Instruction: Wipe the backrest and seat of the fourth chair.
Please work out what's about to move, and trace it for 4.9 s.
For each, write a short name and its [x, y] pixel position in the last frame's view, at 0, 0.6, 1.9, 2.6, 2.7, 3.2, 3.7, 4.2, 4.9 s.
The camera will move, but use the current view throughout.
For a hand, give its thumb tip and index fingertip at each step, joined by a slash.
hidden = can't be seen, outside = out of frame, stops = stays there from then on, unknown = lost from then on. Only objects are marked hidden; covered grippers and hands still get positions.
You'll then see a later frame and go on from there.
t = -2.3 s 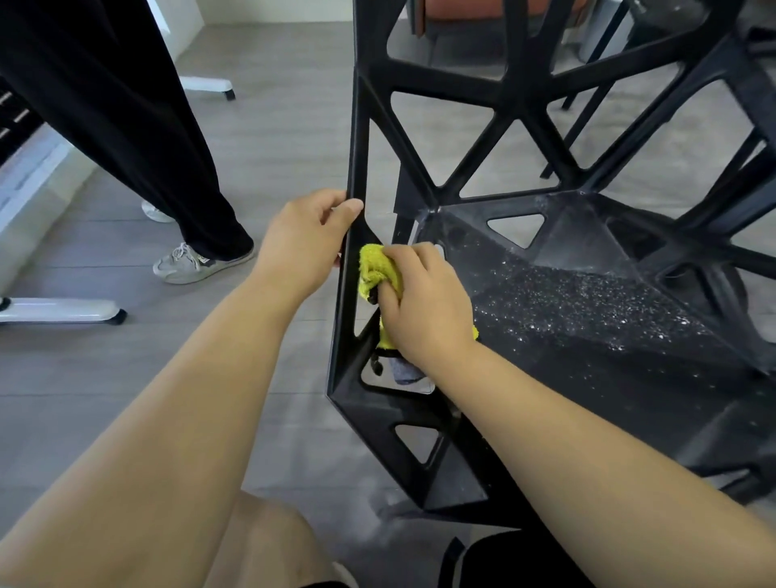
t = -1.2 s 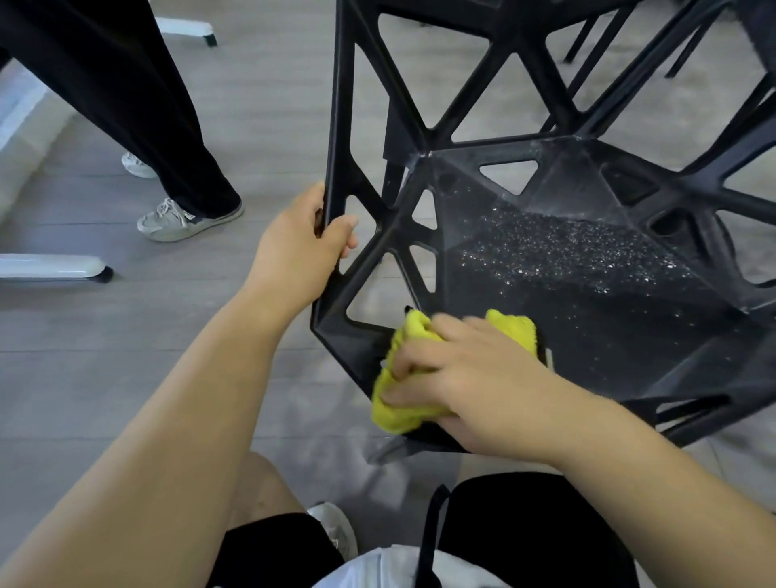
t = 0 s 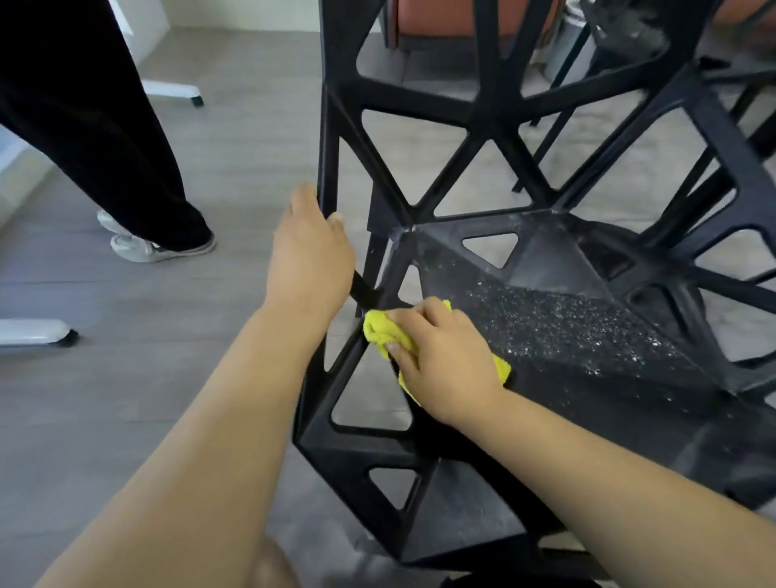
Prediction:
yellow and gray cleaning cloth: [390, 335] [384, 272] [479, 212] [419, 216] [429, 226] [428, 228] [457, 250] [467, 278] [432, 321]
black geometric lattice chair: [527, 273] [507, 266] [475, 251] [507, 252] [518, 246] [521, 249] [499, 223] [498, 258] [495, 269]
left hand: [331, 207]/[325, 199] [333, 207]/[321, 197] [377, 261]/[366, 256] [373, 263]/[364, 268] [375, 263]/[364, 269] [394, 277]/[393, 249] [396, 276]/[393, 258] [395, 279]/[393, 267] [377, 307]/[373, 280]
right hand: [389, 340]/[388, 323] [377, 280]/[370, 259] [486, 222]/[489, 205] [427, 223]/[424, 213] [438, 232]/[428, 223] [450, 237]/[444, 230] [473, 251]/[465, 235] [483, 291]/[475, 275] [443, 332]/[424, 303]

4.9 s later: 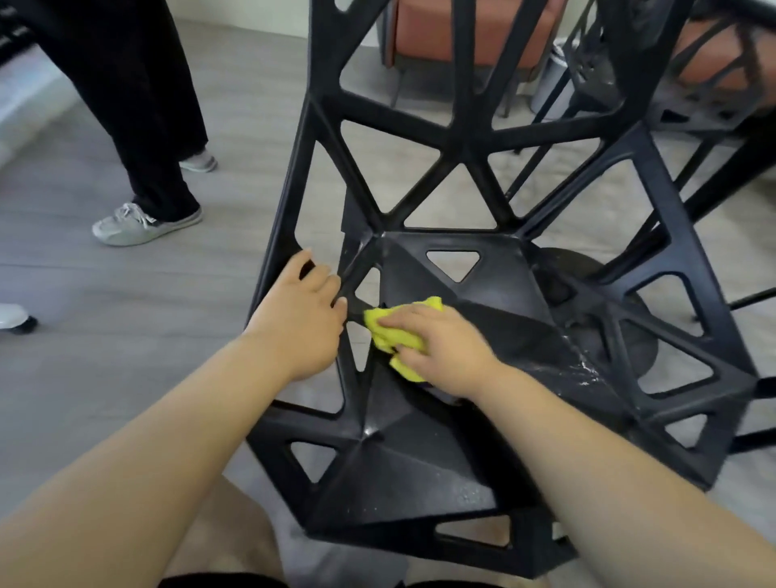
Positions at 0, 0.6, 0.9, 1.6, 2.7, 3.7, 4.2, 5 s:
yellow and gray cleaning cloth: [400, 336] [408, 399] [468, 369] [364, 384] [477, 388] [429, 317] [466, 304] [617, 412]
black geometric lattice chair: [461, 291] [463, 306] [450, 314] [455, 283] [452, 286] [458, 269] [455, 264] [460, 277]
left hand: [348, 319]/[346, 292] [347, 350]/[350, 324] [320, 421]/[301, 411] [339, 331]/[319, 346] [428, 324]/[417, 326] [399, 311]/[414, 290] [409, 306]/[411, 287] [473, 355]/[471, 326]
right hand: [409, 346]/[393, 317] [409, 421]/[384, 389] [468, 381]/[464, 356] [358, 426]/[339, 390] [469, 416]/[456, 379] [435, 325]/[414, 302] [475, 319]/[452, 295] [599, 433]/[609, 392]

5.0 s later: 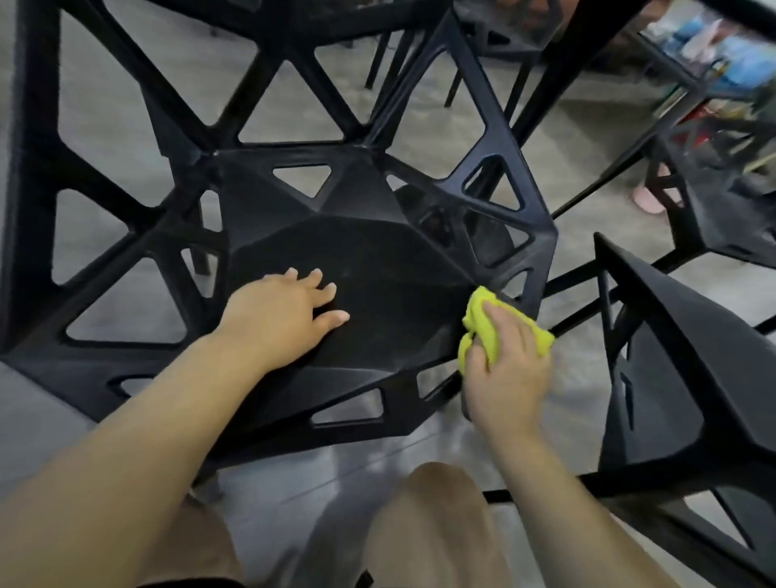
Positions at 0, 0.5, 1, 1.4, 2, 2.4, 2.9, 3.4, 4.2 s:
yellow and gray cleaning cloth: [485, 325] [476, 368] [357, 416] [266, 413] [494, 289] [493, 295] [455, 346] [443, 309] [445, 269]
black geometric lattice chair: [315, 224] [314, 235] [316, 243] [301, 236] [303, 224] [313, 217] [275, 235] [222, 266] [233, 243]
left hand: [347, 306]/[341, 276] [328, 328]/[331, 296] [241, 364]/[260, 342] [222, 347]/[234, 333] [404, 389]/[388, 308] [429, 394]/[422, 300] [342, 436]/[353, 334] [305, 463]/[293, 391] [289, 308]/[287, 308]
right hand: [473, 348]/[477, 308] [457, 376]/[481, 342] [330, 444]/[310, 416] [253, 443]/[223, 433] [495, 296]/[501, 267] [492, 294]/[497, 264] [449, 338]/[453, 304] [428, 324]/[433, 297] [372, 249]/[367, 226]

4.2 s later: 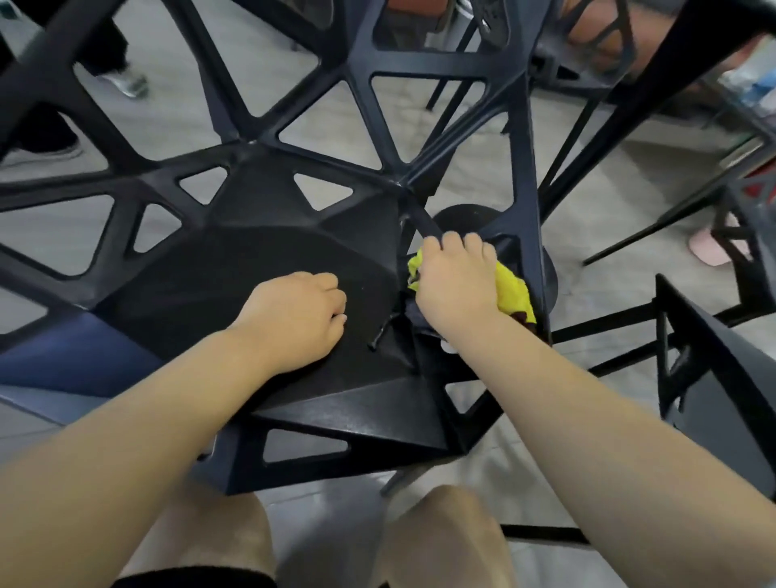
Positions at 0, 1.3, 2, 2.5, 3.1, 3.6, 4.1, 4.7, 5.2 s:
yellow and gray cleaning cloth: [503, 289] [391, 216] [368, 328] [422, 337] [511, 303] [520, 213] [502, 232] [511, 118] [438, 200]
black geometric lattice chair: [309, 236] [305, 218] [302, 221] [305, 224] [306, 231] [302, 256] [302, 252] [335, 188] [325, 191]
left hand: [351, 304]/[345, 304] [326, 256]/[322, 226] [300, 255]/[316, 234] [315, 259]/[317, 250] [395, 314]/[396, 280] [390, 352]/[391, 311] [393, 354]/[390, 313] [376, 239]/[360, 200] [368, 235]/[357, 194]
right hand: [433, 260]/[431, 237] [400, 226]/[395, 195] [371, 344]/[353, 315] [442, 371]/[429, 333] [512, 308]/[508, 262] [517, 223]/[525, 179] [526, 277]/[519, 236] [531, 134]/[532, 96] [452, 211]/[436, 187]

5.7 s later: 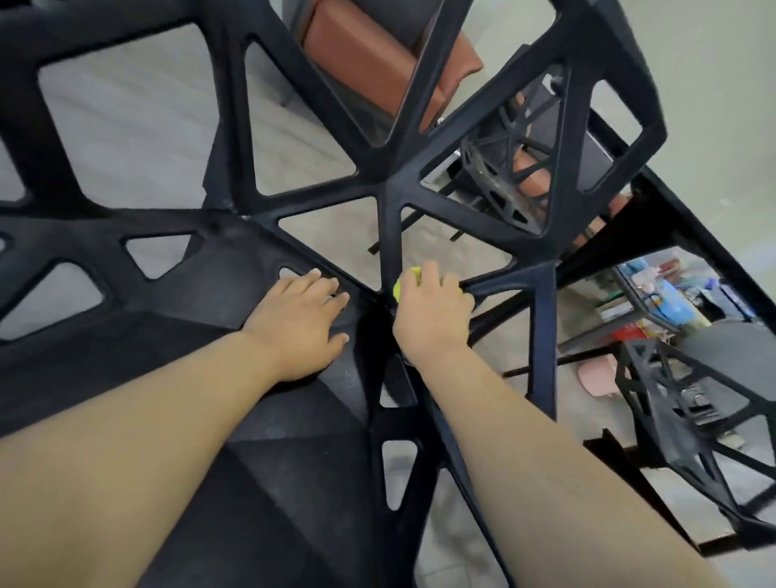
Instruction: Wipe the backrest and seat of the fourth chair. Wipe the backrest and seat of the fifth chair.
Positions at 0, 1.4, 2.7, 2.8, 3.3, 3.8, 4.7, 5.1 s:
yellow and gray cleaning cloth: [407, 284] [469, 197] [528, 444] [510, 487] [481, 431] [489, 392] outside outside
black geometric lattice chair: [321, 279] [344, 260] [256, 352] [251, 361] [262, 360] [299, 347] [370, 358] [382, 358]
left hand: [352, 327]/[351, 282] [355, 188]/[369, 116] [173, 310]/[146, 227] [41, 323]/[11, 185] outside outside/[8, 266] [628, 84]/[440, 117] unknown
right hand: [412, 304]/[412, 277] [466, 261]/[475, 221] [525, 445]/[573, 397] [505, 491]/[576, 454] [484, 445]/[515, 413] [497, 396]/[508, 368] outside/[774, 286] outside

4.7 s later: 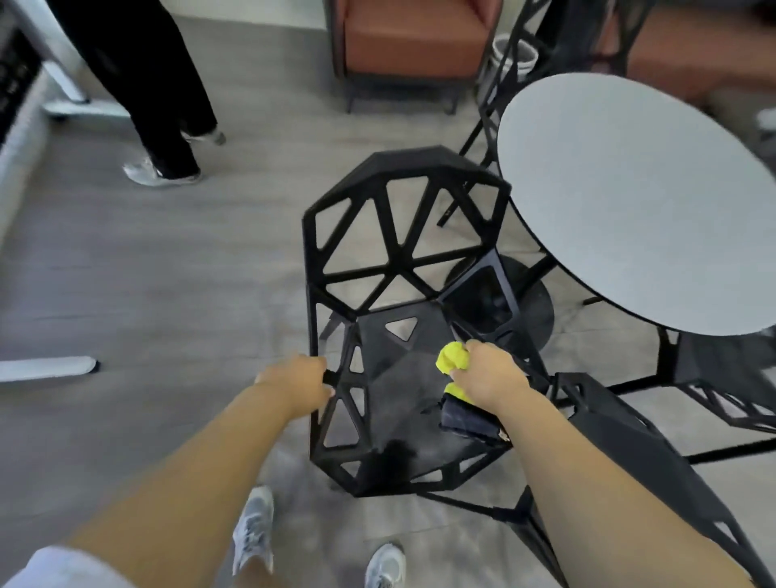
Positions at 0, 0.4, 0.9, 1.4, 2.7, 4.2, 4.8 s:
yellow and gray cleaning cloth: [455, 373] [387, 324] [409, 247] [473, 150] [561, 14] [539, 78] [551, 80]
black geometric lattice chair: [515, 79] [515, 79] [515, 79] [515, 79] [515, 79] [550, 82] [577, 72]
left hand: [331, 385]/[321, 375] [232, 278]/[235, 265] [278, 159]/[282, 150] [370, 75]/[377, 73] outside [511, 63]/[509, 53] [558, 48]/[555, 45]
right hand: [457, 370]/[464, 360] [385, 309]/[402, 311] [407, 225]/[428, 232] [478, 131]/[494, 136] [567, 4]/[578, 11] [543, 74]/[551, 83] [555, 75]/[562, 87]

